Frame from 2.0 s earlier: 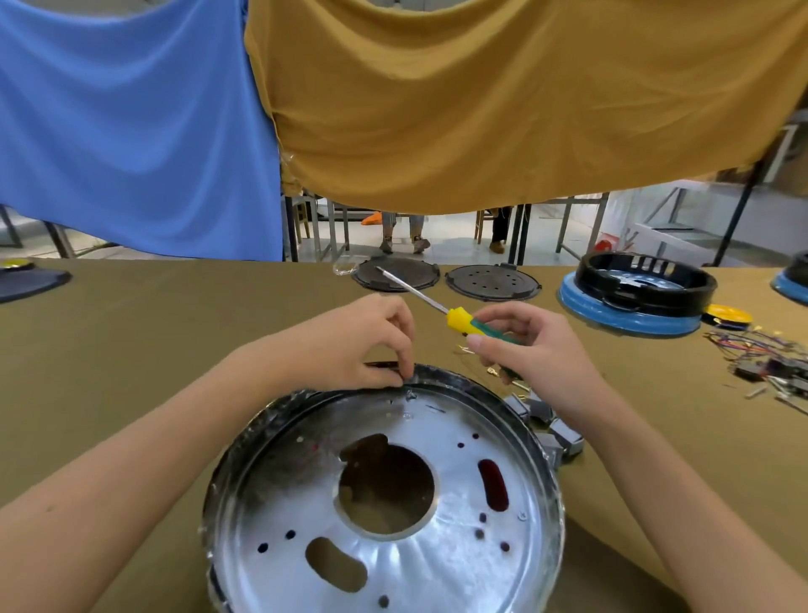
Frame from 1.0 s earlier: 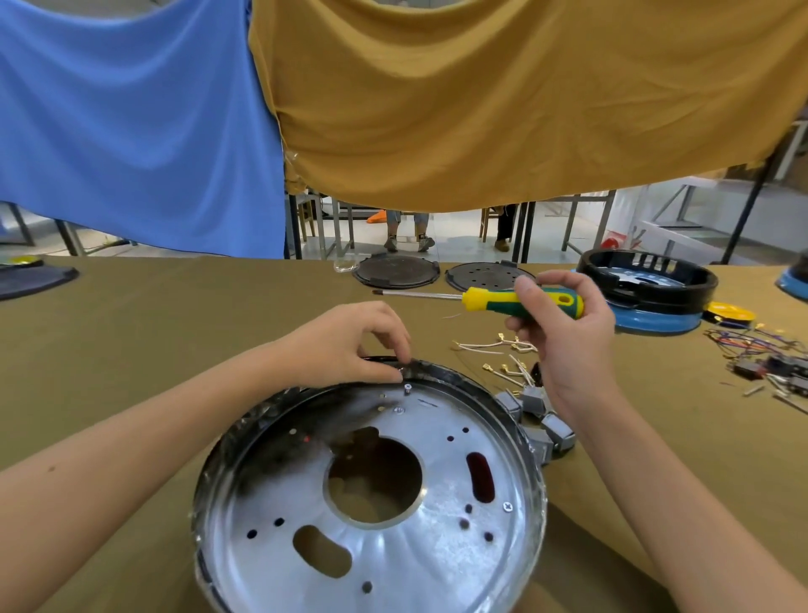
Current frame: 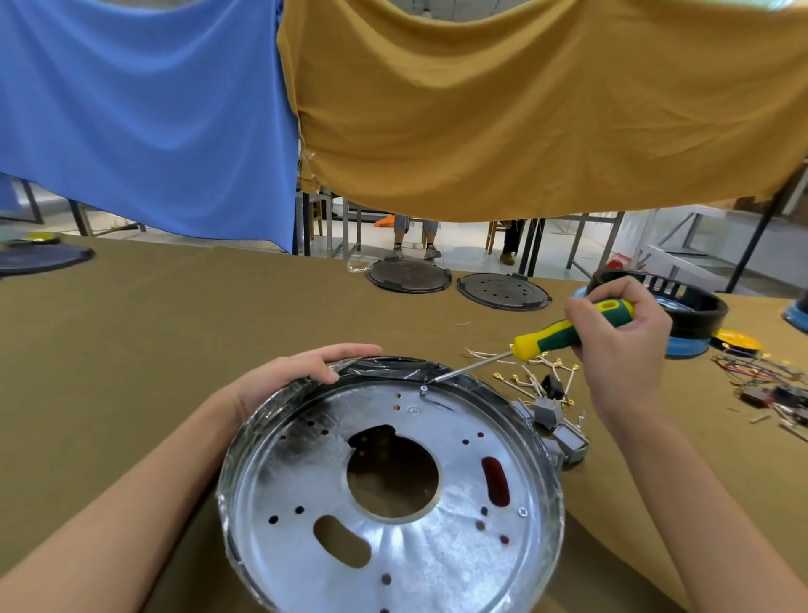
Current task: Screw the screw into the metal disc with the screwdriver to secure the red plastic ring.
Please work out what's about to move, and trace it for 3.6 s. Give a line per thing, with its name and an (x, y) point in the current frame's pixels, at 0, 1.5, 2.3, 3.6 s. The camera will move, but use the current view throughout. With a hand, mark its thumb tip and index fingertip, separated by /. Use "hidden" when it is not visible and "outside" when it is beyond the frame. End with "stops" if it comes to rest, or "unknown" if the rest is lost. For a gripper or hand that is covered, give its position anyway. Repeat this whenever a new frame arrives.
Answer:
yellow and green screwdriver: (528, 345) (492, 311) (488, 312) (469, 305)
left hand: (340, 382)/(382, 363) (344, 379)/(385, 356) (404, 377)/(429, 383) (400, 387)/(429, 389)
right hand: (567, 300)/(583, 305) (502, 250)/(522, 249) (495, 248)/(515, 246) (458, 272)/(474, 245)

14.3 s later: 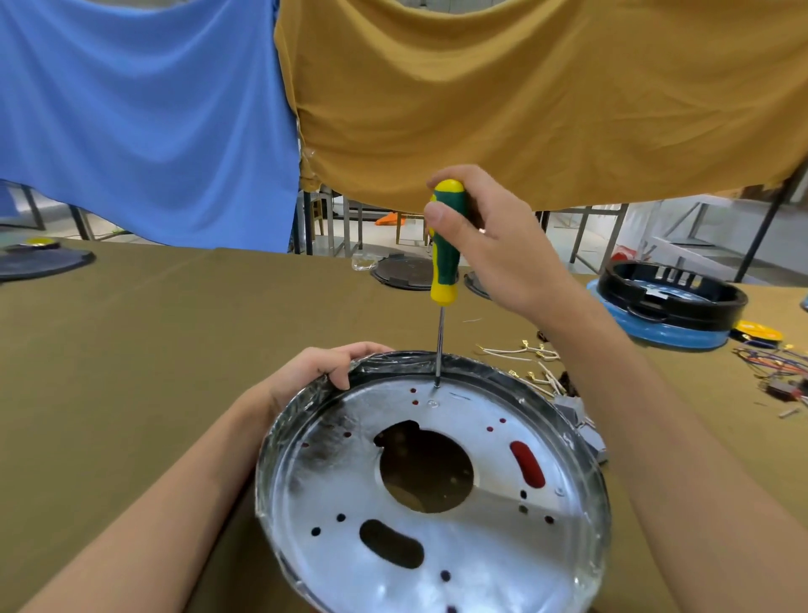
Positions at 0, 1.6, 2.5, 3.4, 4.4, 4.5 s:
yellow and green screwdriver: (443, 288) (606, 341) (573, 320) (547, 296) (447, 318) (433, 331)
metal disc with red plastic ring: (427, 474) (400, 404) (441, 486) (443, 478) (454, 523) (454, 523)
small silver screw: (437, 383) hidden (474, 400) (552, 439) (593, 501) (593, 501)
left hand: (346, 387)/(398, 367) (326, 348)/(350, 336) (354, 380)/(356, 381) (363, 378)/(380, 377) (394, 405)/(418, 401) (395, 405)/(419, 399)
right hand: (422, 204)/(429, 187) (595, 397)/(602, 375) (529, 352)/(543, 341) (503, 345)/(521, 333) (450, 388)/(451, 355) (442, 395)/(441, 364)

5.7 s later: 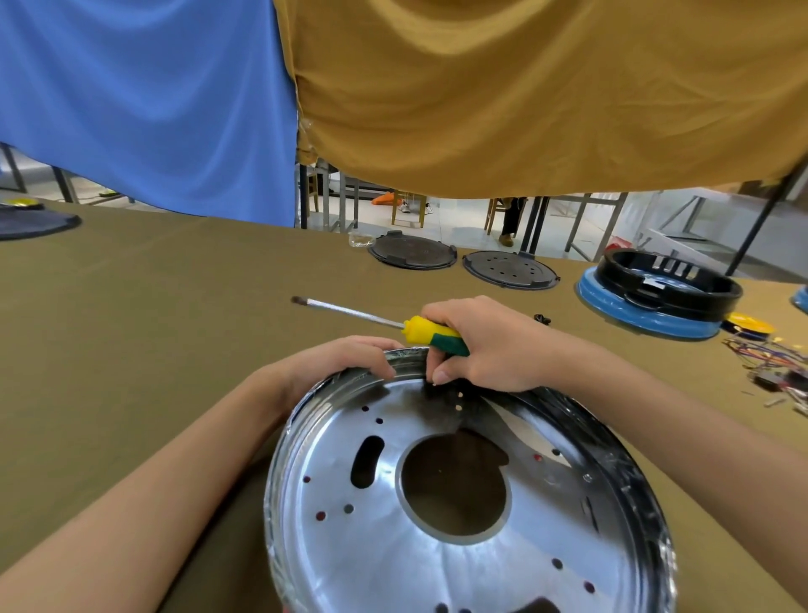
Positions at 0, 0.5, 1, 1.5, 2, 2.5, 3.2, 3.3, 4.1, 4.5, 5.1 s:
yellow and green screwdriver: (419, 330) (415, 320) (410, 321) (402, 324) (415, 319) (415, 319) (414, 323) (413, 324) (475, 267) (517, 278) (510, 283)
small silver screw: hidden (429, 385) (431, 382) (433, 382) (434, 382) (432, 382) (435, 384) (435, 384) (440, 384) stops
left hand: (387, 378)/(426, 372) (387, 380)/(413, 372) (381, 386)/(415, 375) (373, 387)/(421, 370) (379, 387)/(414, 377) (385, 383)/(415, 372) (406, 377)/(427, 376) (405, 382)/(427, 385) (414, 371)/(437, 354) (391, 378)/(419, 369) (389, 371)/(417, 363)
right hand: (430, 376)/(430, 353) (424, 379)/(425, 339) (422, 373)/(427, 345) (423, 380)/(418, 350) (427, 373)/(438, 348) (422, 372)/(437, 347) (420, 377)/(428, 350) (418, 376)/(433, 350) (488, 295)/(488, 269) (535, 186)/(551, 198) (528, 192)/(551, 197)

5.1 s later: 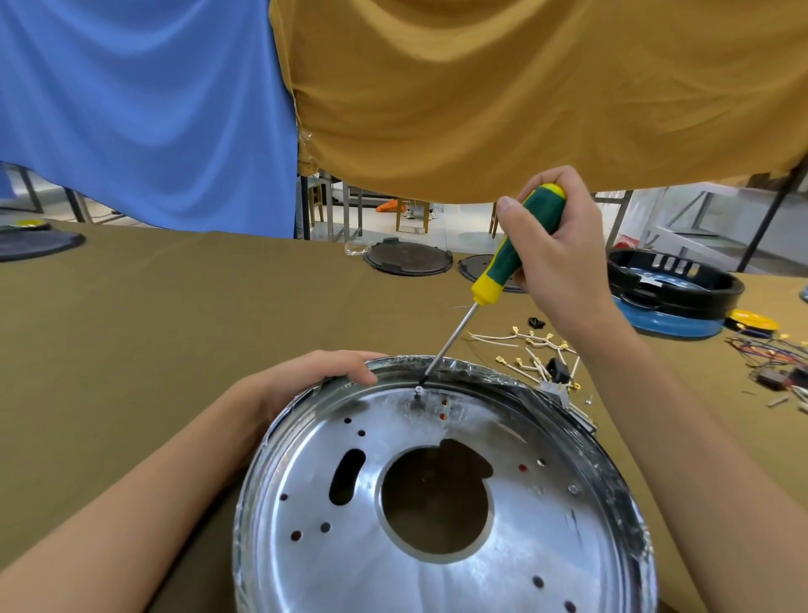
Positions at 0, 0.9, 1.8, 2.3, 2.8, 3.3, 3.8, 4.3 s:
yellow and green screwdriver: (487, 288) (450, 289) (446, 284) (439, 288) (446, 289) stops
right hand: (501, 197)/(523, 200) (421, 209)/(449, 189) (433, 178)/(421, 194) (435, 177)/(404, 171) (457, 172)/(415, 163) (452, 176)/(418, 167) (447, 187)/(419, 168) (432, 166)/(424, 179)

